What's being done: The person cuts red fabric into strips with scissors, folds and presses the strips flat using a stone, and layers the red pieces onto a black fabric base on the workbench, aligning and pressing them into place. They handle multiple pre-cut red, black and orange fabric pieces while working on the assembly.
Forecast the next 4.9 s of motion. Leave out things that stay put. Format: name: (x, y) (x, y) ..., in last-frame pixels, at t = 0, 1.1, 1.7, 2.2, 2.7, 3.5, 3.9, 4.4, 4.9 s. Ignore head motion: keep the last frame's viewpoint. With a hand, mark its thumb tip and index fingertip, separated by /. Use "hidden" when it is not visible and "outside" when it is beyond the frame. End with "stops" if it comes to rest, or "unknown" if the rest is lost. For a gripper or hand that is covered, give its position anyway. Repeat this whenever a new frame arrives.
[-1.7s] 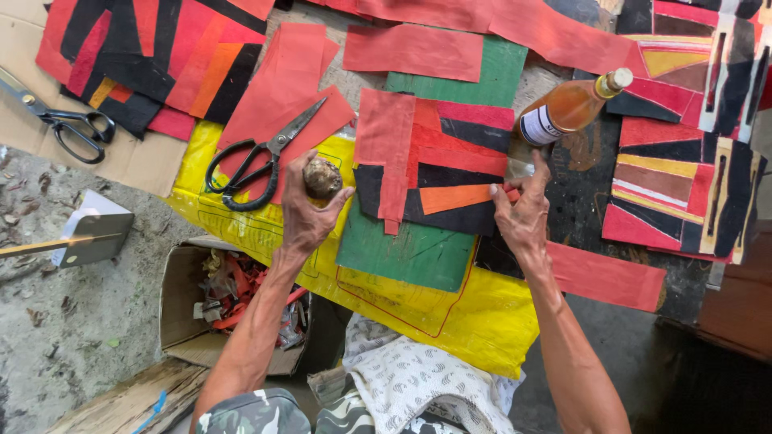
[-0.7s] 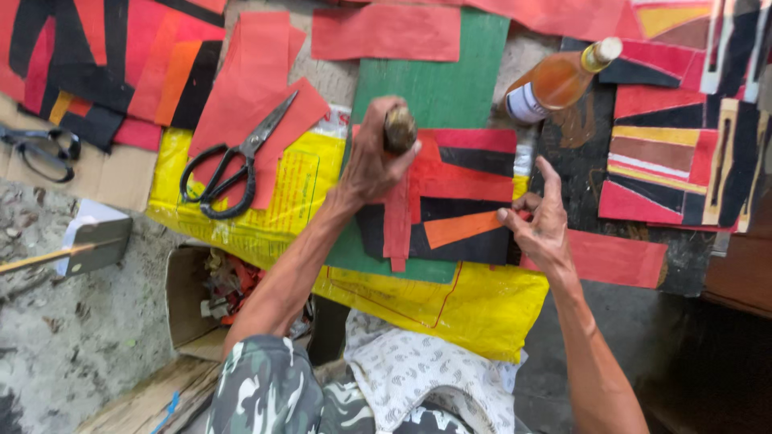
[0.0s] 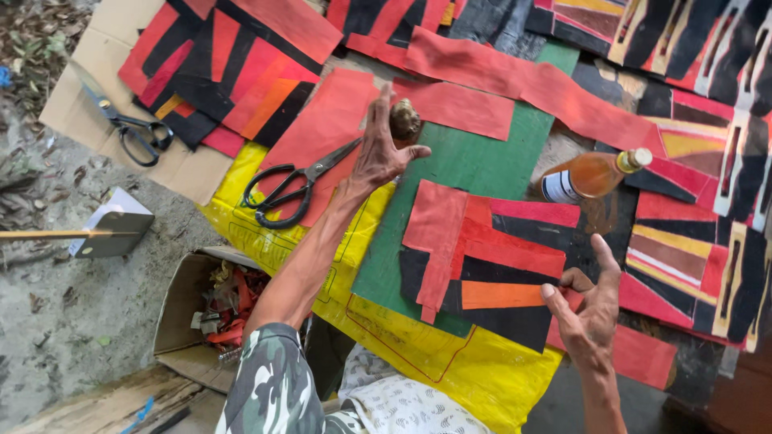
patchwork panel with orange stripe: (489, 263) (212, 59) (208, 47) stops
black-handled scissors: (305, 177) (305, 177) (310, 171) (286, 163) (279, 161) (257, 153) stops
red and black patchwork panel: (388, 18) (388, 18) (388, 18) (388, 18) (388, 18) (388, 18) (388, 18) outside outside
small red fabric scrap: (569, 297) (526, 249) (409, 203) (351, 172) hidden hidden hidden hidden hidden
left hand: (429, 144)/(387, 80) (201, 83)/(179, 67) (337, 168)/(325, 157) (312, 154)/(296, 138) (294, 151)/(296, 144) (327, 43)/(326, 48) (391, 6)/outside outside outside
right hand: (544, 288)/(596, 238) (547, 253)/(567, 220) (422, 204)/(435, 163) (362, 176)/(377, 139) (375, 197)/(382, 161) (485, 139)/(501, 99) (486, 154)/(507, 117) stops

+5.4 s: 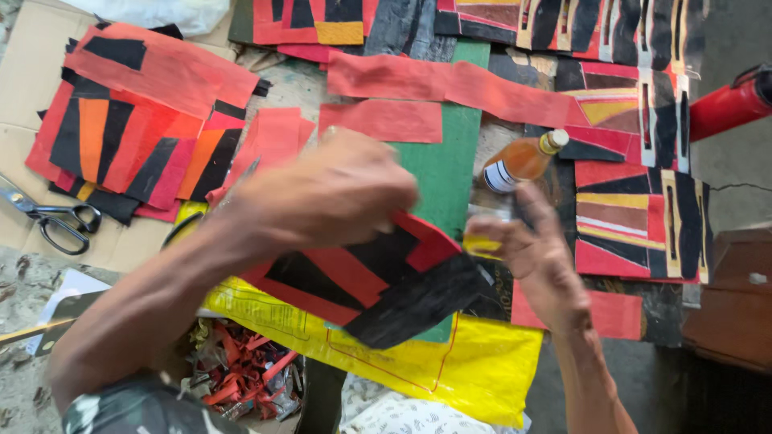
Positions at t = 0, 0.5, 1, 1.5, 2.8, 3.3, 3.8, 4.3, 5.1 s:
stone pestle: (343, 147) (343, 147) (287, 136) (290, 147) stops
red and black patchwork panel: (368, 275) (418, 249) (411, 226) (406, 206) stops
red fabric strip: (387, 77) (387, 77) (387, 77) (387, 75) (463, 192) (432, 216) (394, 259) (390, 268) (390, 267)
left hand: (380, 221)/(367, 208) (359, 164)/(322, 95) (321, 144)/(254, 85) (336, 60)/(320, 48) (404, 183)/(404, 142) (368, 235)/(365, 198) (344, 260)/(336, 229) (339, 266)/(330, 238) (342, 259)/(332, 236)
right hand: (540, 263)/(524, 191) (459, 276)/(495, 231) (444, 259)/(480, 220) (455, 263)/(493, 221) (462, 196)/(463, 163) (482, 217)/(509, 176) (453, 273)/(476, 235) (468, 275)/(483, 243) (458, 279)/(489, 243)

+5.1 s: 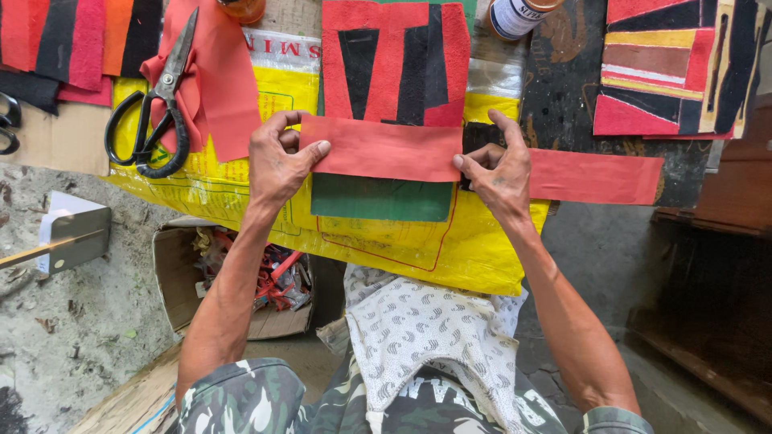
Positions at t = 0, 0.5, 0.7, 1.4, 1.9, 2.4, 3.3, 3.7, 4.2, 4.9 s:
left hand: (326, 143)/(310, 117) (325, 143)/(312, 119) (322, 139)/(306, 113) (317, 140)/(304, 111) (318, 134)/(304, 107) (318, 136)/(306, 109) (320, 135)/(308, 106) (322, 137)/(304, 105) (321, 123)/(285, 66) (439, 132)/(430, 130)
right hand: (457, 158)/(493, 112) (457, 157)/(493, 110) (458, 156)/(493, 109) (459, 157)/(496, 108) (455, 152)/(496, 99) (455, 155)/(497, 99) (460, 129)/(491, 80) (463, 138)/(485, 77) (458, 170)/(460, 142) (463, 171)/(475, 135)

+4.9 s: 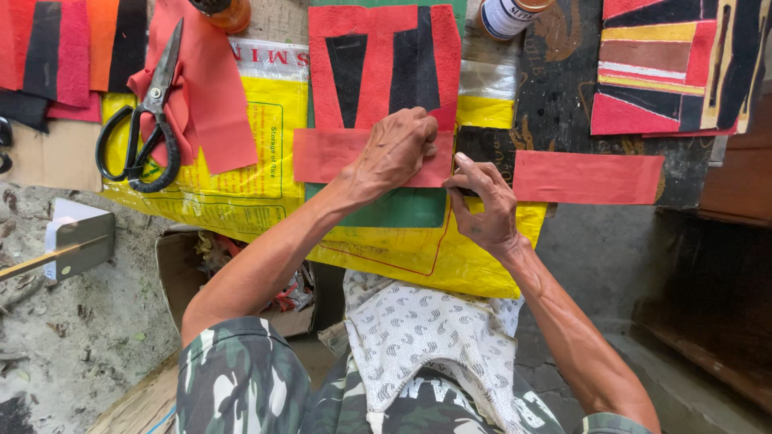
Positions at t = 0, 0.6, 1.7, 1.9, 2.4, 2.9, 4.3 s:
red fabric strip: (359, 157) (374, 156) (378, 142) (370, 152) stops
left hand: (428, 145)/(418, 144) (298, 154)/(274, 135) (322, 122)/(312, 99) (307, 144)/(293, 124) (311, 156)/(292, 132) (329, 161)/(328, 153) (348, 164)/(332, 146)
right hand: (451, 187)/(461, 155) (441, 157)/(451, 114) (438, 163)/(450, 114) (437, 163)/(449, 113) (436, 164)/(446, 113) (424, 148)/(427, 108) (423, 165)/(428, 112)

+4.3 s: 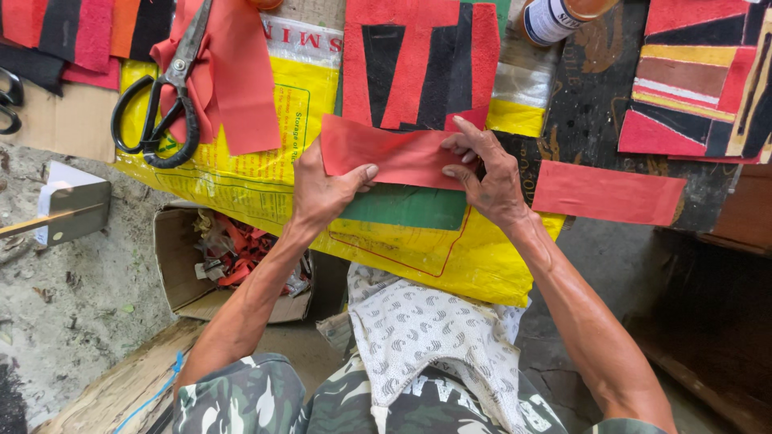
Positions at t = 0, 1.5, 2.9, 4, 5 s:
red fabric strip: (397, 156) (390, 153) (387, 151) (386, 148) (418, 144)
left hand: (371, 165)/(358, 145) (350, 144)/(330, 126) (345, 141)/(318, 117) (325, 133)/(304, 115) (336, 122)/(318, 101)
right hand: (446, 171)/(459, 120) (417, 166)/(435, 117) (400, 156)/(407, 110) (361, 164)/(365, 100) (365, 157)/(353, 111)

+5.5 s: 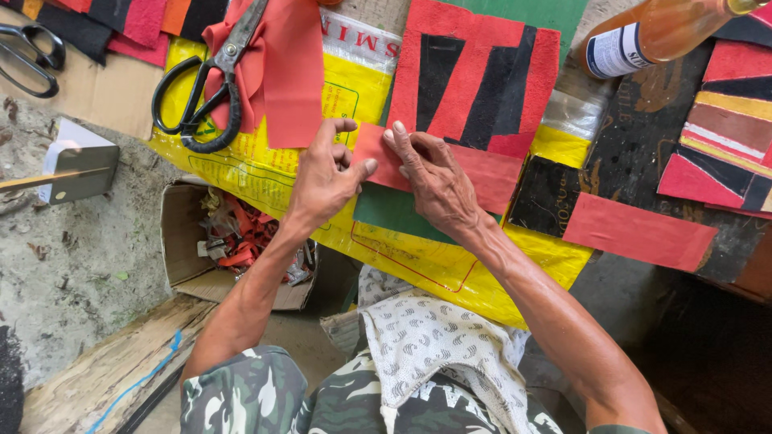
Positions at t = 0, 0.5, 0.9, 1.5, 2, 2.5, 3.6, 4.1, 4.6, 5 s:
stone pestle: (328, 2) (328, 2) (328, 2) (328, 2) (328, 2) (328, 2) outside (438, 189) (463, 231) (489, 201)
red fabric strip: (458, 172) (460, 174) (463, 175) (434, 175) (438, 179) (429, 174) stops
left hand: (369, 162)/(352, 130) (368, 165)/(349, 135) (358, 157)/(348, 127) (423, 206)/(407, 150) (412, 196)/(390, 143) (414, 228)/(410, 180) outside (449, 200)/(448, 163) (473, 227)/(487, 200) (497, 211)/(502, 180)
right hand: (407, 171)/(394, 126) (393, 176)/(393, 123) (391, 198)/(401, 127) (468, 191)/(476, 154) (493, 198)/(512, 162) (478, 217)/(477, 188) (487, 195)/(526, 148) (484, 165)/(505, 122) (496, 163)/(509, 107) (515, 159)/(514, 87)

